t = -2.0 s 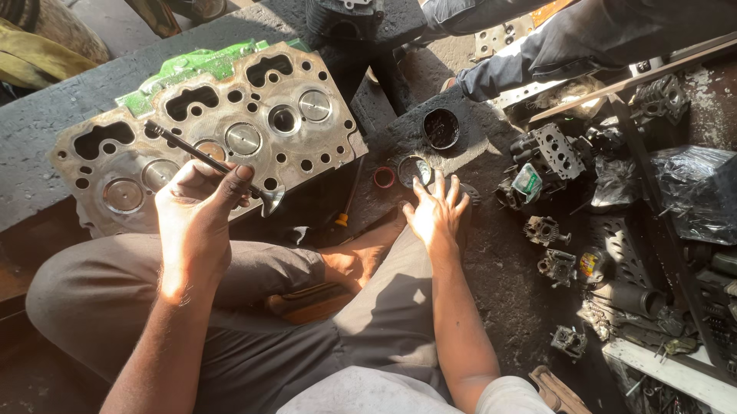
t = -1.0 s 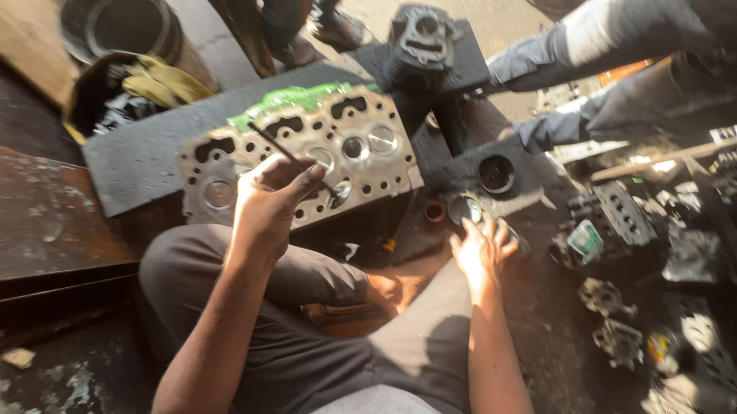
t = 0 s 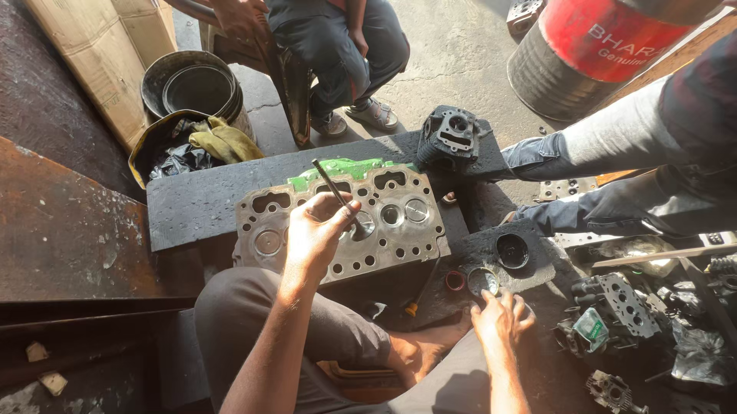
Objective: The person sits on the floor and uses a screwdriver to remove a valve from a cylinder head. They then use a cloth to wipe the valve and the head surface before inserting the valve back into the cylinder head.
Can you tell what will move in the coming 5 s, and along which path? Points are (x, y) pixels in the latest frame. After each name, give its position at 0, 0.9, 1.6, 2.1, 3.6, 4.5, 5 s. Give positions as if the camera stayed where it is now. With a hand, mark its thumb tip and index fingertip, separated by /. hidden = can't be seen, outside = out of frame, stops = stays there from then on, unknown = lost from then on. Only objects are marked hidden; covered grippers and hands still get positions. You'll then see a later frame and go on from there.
engine valve with dark stem and brownish face: (339, 195) (343, 198) (348, 201) (347, 202) (348, 200) (364, 210) (366, 218)
left hand: (355, 207)/(353, 199) (360, 206)/(355, 199) (362, 211)/(359, 207) (365, 209)/(360, 203) (365, 209)/(361, 199) (378, 230)/(380, 210) (381, 236)/(384, 224)
right hand: (473, 307)/(483, 290) (473, 305)/(485, 287) (469, 304)/(481, 290) (470, 306)/(482, 291) (468, 303)/(481, 288) (392, 288)/(424, 222) (383, 290)/(420, 233)

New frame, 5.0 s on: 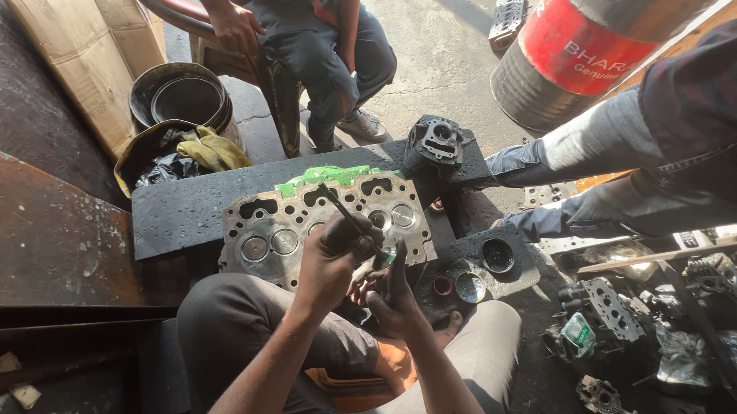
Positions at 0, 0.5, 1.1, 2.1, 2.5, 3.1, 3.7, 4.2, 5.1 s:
engine valve with dark stem and brownish face: (354, 223) (341, 222) (345, 236) (351, 240) (361, 242) (360, 240) (361, 242) (355, 238) (355, 235)
left hand: (368, 241)/(371, 229) (358, 240)/(360, 228) (351, 255)/(364, 242) (357, 254)/(367, 242) (366, 256)/(371, 247) (375, 258)/(370, 249) (375, 257)/(366, 251) (374, 252)/(362, 251) (379, 244)/(358, 249)
right hand: (371, 297)/(407, 239) (375, 292)/(399, 240) (385, 292)/(372, 269) (387, 275)/(386, 242) (380, 277)/(396, 243) (380, 275)/(395, 245) (380, 279)/(391, 245) (387, 276)/(379, 266) (395, 276)/(384, 255)

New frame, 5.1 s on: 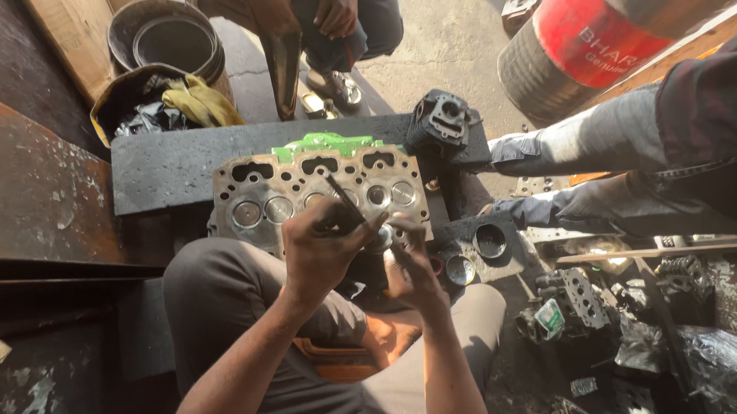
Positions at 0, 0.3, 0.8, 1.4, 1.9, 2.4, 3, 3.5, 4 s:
engine valve with dark stem and brownish face: (355, 209) (352, 210) (336, 192) (327, 189) (329, 187) (332, 188) (338, 186) (348, 190) (379, 205)
left hand: (378, 220)/(357, 224) (373, 216)/(351, 221) (365, 203)/(353, 200) (350, 198)/(341, 187) (351, 197)/(341, 182) (353, 197)/(343, 184) (359, 199)/(351, 177) (366, 204)/(361, 190) (390, 229)/(394, 212)
right hand: (388, 253)/(382, 232) (383, 268)/(375, 258) (405, 279)/(426, 240) (404, 289)/(418, 246) (426, 305)/(434, 281) (427, 304)/(429, 300) (428, 303)/(430, 303) (431, 306)/(440, 267) (426, 302)/(439, 240)

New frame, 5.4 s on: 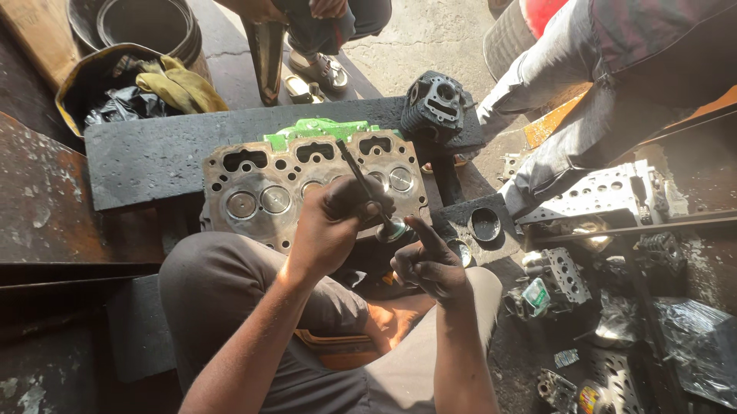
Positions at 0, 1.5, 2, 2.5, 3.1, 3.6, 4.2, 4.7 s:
engine valve with dark stem and brownish face: (366, 189) (358, 192) (354, 193) (347, 193) (359, 196) (358, 195) (361, 196) (341, 180)
left hand: (376, 207)/(383, 197) (371, 208)/(374, 198) (365, 211)/(372, 204) (358, 209)/(362, 199) (362, 216)/(373, 205) (364, 215)/(371, 202) (367, 213)/(369, 201) (353, 197)/(350, 191)
right hand: (420, 272)/(408, 218) (391, 270)/(407, 217) (386, 270)/(405, 213) (386, 253)/(405, 218) (385, 259)/(411, 220) (384, 262)/(378, 242) (394, 253)/(412, 215) (395, 268)/(377, 236)

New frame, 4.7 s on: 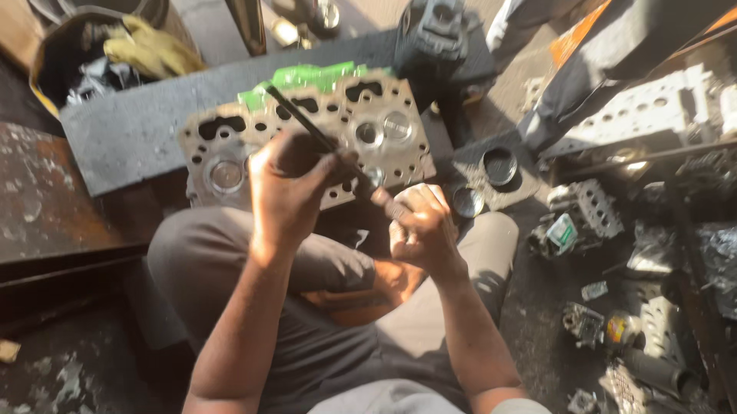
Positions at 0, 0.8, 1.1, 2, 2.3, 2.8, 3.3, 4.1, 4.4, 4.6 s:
engine valve with dark stem and brownish face: (324, 137) (309, 144) (342, 174) (412, 193) (499, 171) (463, 194) (459, 191) (404, 129) (389, 127) (389, 125)
dark grey cloth rag: (356, 237) hidden hidden hidden hidden (346, 280) (338, 280) (357, 268) (370, 283) (369, 289)
left hand: (339, 154)/(336, 148) (342, 152)/(328, 142) (355, 176)/(347, 164) (398, 225)/(408, 199) (382, 195)/(382, 176) (351, 270)/(345, 253) (343, 250)/(341, 248) (363, 243)/(360, 236) (374, 260)/(369, 265) (375, 255)/(371, 257)
right hand: (400, 223)/(377, 192) (349, 239)/(361, 230) (353, 238)/(363, 218) (429, 193)/(424, 171) (511, 182)/(523, 174) (459, 197)/(474, 186) (455, 194)/(468, 182) (411, 139)/(427, 127) (394, 135)/(405, 121) (393, 135)/(404, 119)

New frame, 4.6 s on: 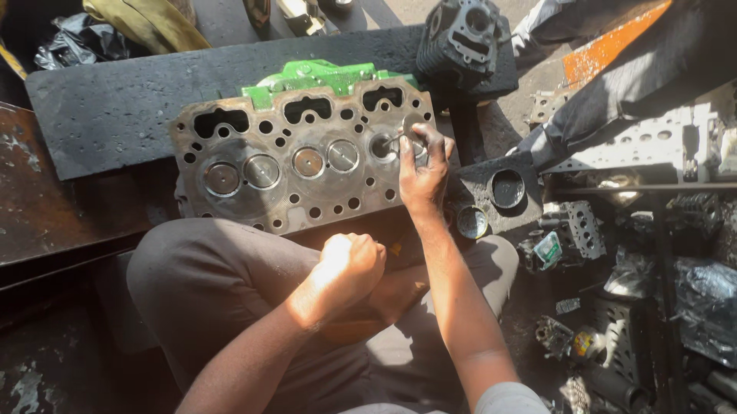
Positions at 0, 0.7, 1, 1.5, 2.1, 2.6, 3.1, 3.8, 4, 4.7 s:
engine valve with dark stem and brownish face: (403, 136) (382, 146) stops
wooden lapping stick with yellow suction cup: (398, 239) (398, 239) (401, 240) (405, 241) (408, 243) (446, 131) (447, 125) (444, 118) (459, 118) (453, 117)
dark grey cloth rag: (358, 297) (359, 236) (382, 211) (365, 257) (341, 244) (345, 237) (375, 242) (370, 248) (368, 251) (366, 244)
left hand: (369, 265)/(365, 266) (376, 187)/(345, 204) (416, 218)/(403, 215) (388, 167)/(374, 159) (376, 168)/(359, 180) (378, 177)/(348, 170) (403, 209)/(370, 202) (373, 226)/(377, 169) (366, 224)/(375, 189) (380, 237)/(368, 208)
right hand: (403, 143)/(417, 128) (415, 194)/(397, 164) (368, 265)/(367, 226) (384, 252)/(394, 235) (394, 241)/(408, 235) (423, 140)/(430, 136) (416, 140)/(423, 134) (459, 110)/(458, 94) (502, 92)/(489, 83) (472, 111)/(469, 100)

